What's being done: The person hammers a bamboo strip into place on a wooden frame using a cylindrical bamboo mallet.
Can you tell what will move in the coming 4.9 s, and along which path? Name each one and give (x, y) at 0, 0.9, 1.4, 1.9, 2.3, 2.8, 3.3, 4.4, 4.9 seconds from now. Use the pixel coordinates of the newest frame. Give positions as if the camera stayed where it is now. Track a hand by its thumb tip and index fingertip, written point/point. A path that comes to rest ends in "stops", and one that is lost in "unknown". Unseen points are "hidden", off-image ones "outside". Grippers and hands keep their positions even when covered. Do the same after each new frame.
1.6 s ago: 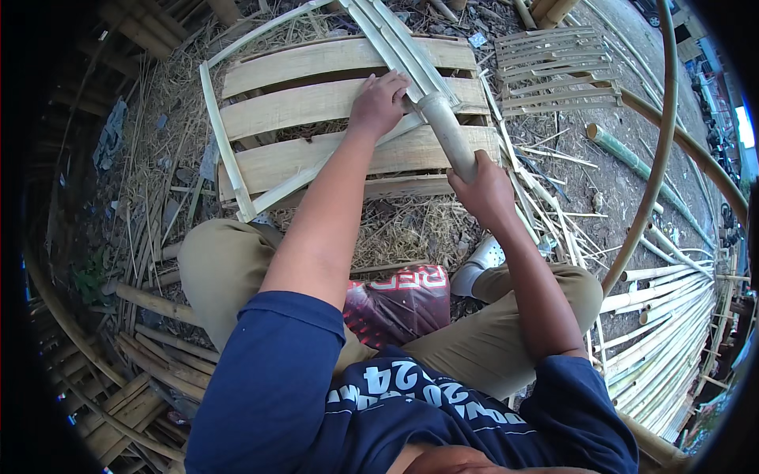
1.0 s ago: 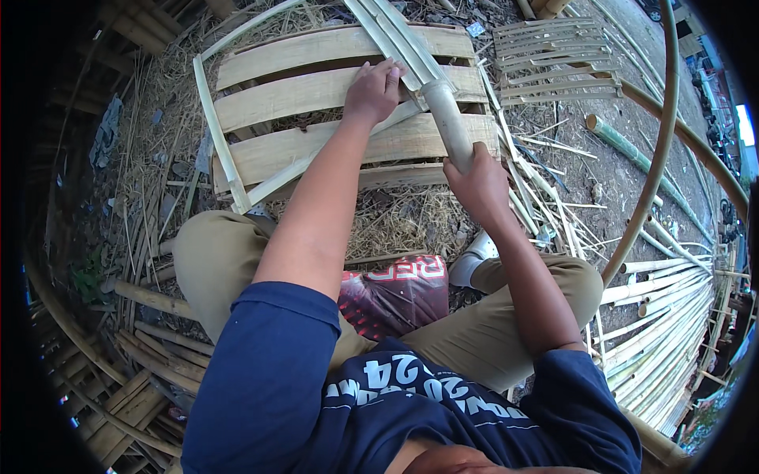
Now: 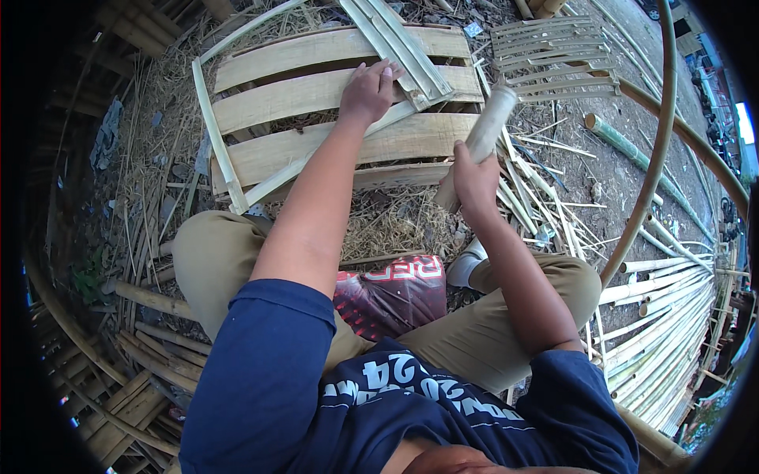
cylindrical bamboo mallet: (478, 145) (447, 140) (499, 112) (448, 133) (450, 132) (452, 125) (452, 121) (443, 147) (447, 145)
left hand: (385, 69)/(390, 61) (401, 86)/(403, 73) (388, 71)/(388, 62) (386, 71)/(386, 62) (391, 70)/(391, 62) (386, 70)/(387, 62) (382, 70)/(383, 62) (399, 86)/(401, 76) (400, 87)/(403, 76)
right hand: (455, 142)/(462, 155) (438, 166)/(463, 163) (449, 140)/(472, 141) (440, 165)/(466, 164) (446, 162)/(470, 159) (445, 160)/(470, 159) (450, 158)/(472, 158) (437, 177)/(460, 174) (441, 174)/(467, 168)

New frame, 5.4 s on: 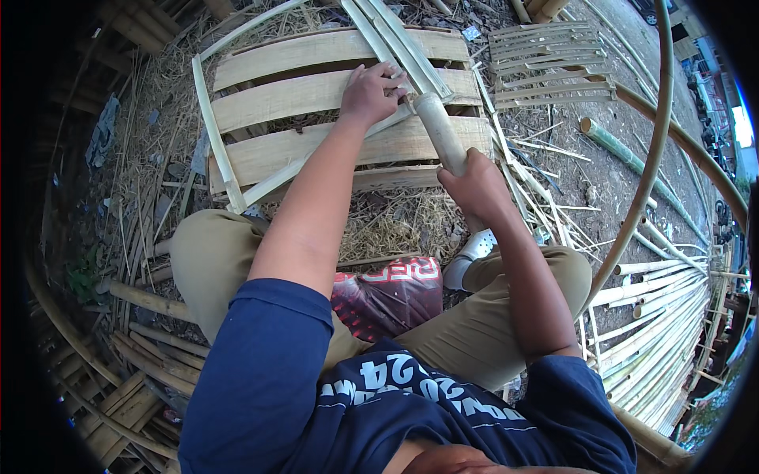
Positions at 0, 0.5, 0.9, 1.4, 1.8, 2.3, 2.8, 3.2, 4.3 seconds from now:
cylindrical bamboo mallet: (447, 146) (450, 140) (449, 138) (453, 126) (440, 135) (449, 133) (444, 136) (437, 138) (443, 131)
left hand: (401, 90)/(404, 79) (400, 91)/(404, 80) (399, 90)/(404, 78) (397, 88)/(403, 78) (395, 89)/(403, 79) (398, 89)/(406, 78) (400, 82)/(401, 78) (396, 76)/(399, 75) (395, 74)/(397, 72)
right hand: (443, 173)/(466, 169) (450, 169)/(471, 162) (445, 167)/(470, 160) (448, 161)/(473, 155) (434, 167)/(457, 163) (441, 164)/(466, 162) (437, 167)/(461, 165) (434, 170)/(459, 169) (447, 171)/(467, 146)

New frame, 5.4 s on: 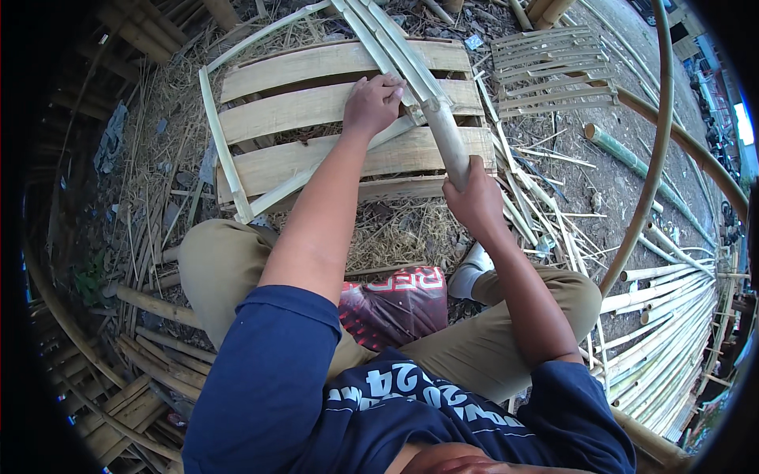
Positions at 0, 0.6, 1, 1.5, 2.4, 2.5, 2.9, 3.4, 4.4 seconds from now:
cylindrical bamboo mallet: (451, 147) (453, 133) (451, 147) (445, 148) (447, 150) (453, 138) (450, 135) (449, 167) (444, 157)
right hand: (451, 181)/(471, 169) (449, 170)/(473, 153) (447, 187)/(469, 177) (441, 185)/(463, 175) (444, 186)/(465, 177) (449, 174)/(469, 168) (440, 173)/(465, 167) (446, 206)/(466, 195) (440, 193)/(462, 186)

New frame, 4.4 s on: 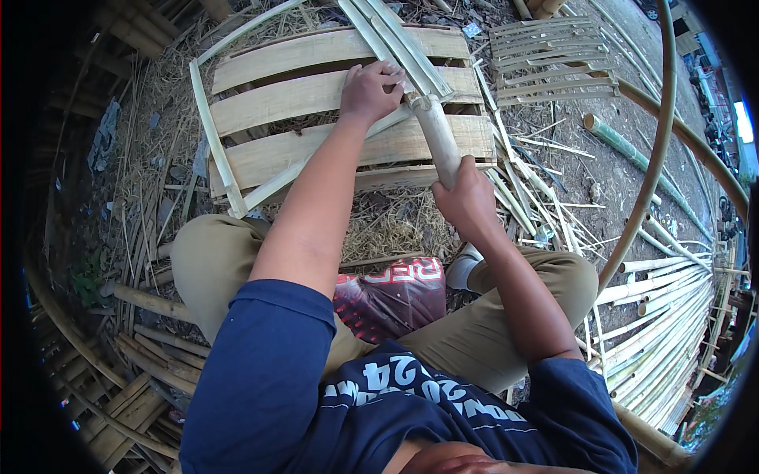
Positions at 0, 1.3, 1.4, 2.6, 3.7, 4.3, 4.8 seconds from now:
cylindrical bamboo mallet: (442, 146) (483, 125) (482, 126) (441, 112) stops
left hand: (400, 84)/(402, 75) (400, 85)/(403, 75) (400, 85)/(404, 75) (413, 101)/(412, 87) (420, 102)/(413, 89) (413, 99)/(414, 88) (411, 103)/(416, 92)
right hand: (438, 183)/(461, 176) (466, 158)/(484, 152) (467, 158)/(486, 151) (422, 120)/(430, 115) stops

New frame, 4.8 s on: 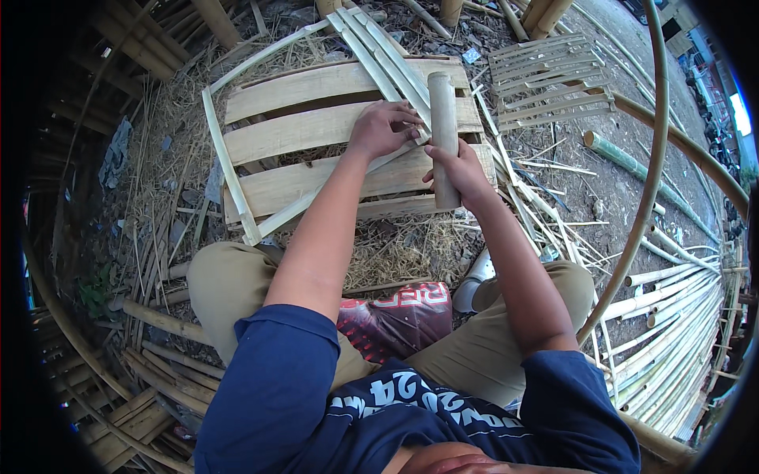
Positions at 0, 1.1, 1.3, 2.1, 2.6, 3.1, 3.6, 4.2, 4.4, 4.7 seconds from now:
cylindrical bamboo mallet: (445, 139) (436, 139) (437, 139) (450, 141) (454, 147) (453, 149) (447, 179) (430, 198) (433, 189) (426, 197)
left hand: (414, 133)/(419, 123) (418, 134)/(417, 123) (420, 134)/(418, 123) (399, 113)/(396, 91) (398, 114)/(398, 93) (397, 112)/(398, 94) (392, 101)/(398, 93) (387, 97)/(398, 94) stops
right hand: (426, 148)/(433, 145) (419, 150)/(428, 147) (419, 150)/(428, 148) (461, 177)/(468, 141) (467, 182)/(468, 136) (458, 188)/(474, 143) (439, 203)/(443, 170) (434, 200)/(431, 180) (426, 202)/(425, 182) (424, 204)/(419, 198)

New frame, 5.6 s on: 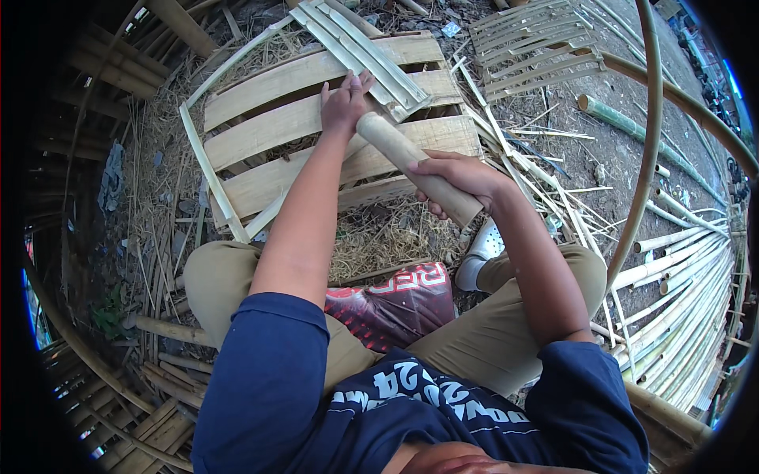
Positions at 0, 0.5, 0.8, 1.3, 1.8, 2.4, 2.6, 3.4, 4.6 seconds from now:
cylindrical bamboo mallet: (416, 167) (411, 168) (425, 160) (422, 161) (421, 165) (460, 128) (462, 122) (459, 117) (432, 118)
left hand: (358, 79)/(373, 76) (358, 80)/(372, 77) (358, 80)/(372, 76) (356, 80)/(372, 78) (358, 80)/(372, 77) (356, 84)/(366, 78) (366, 89)/(364, 79) (390, 133)/(373, 93) (358, 122)/(378, 93)
right hand: (412, 160)/(410, 164) (409, 167)/(406, 170) (411, 167)/(409, 166) (411, 159)/(409, 160) (407, 171)/(406, 169) (446, 121)/(448, 129) (451, 119)/(451, 124) (447, 139)/(465, 112) (460, 146)/(462, 123)

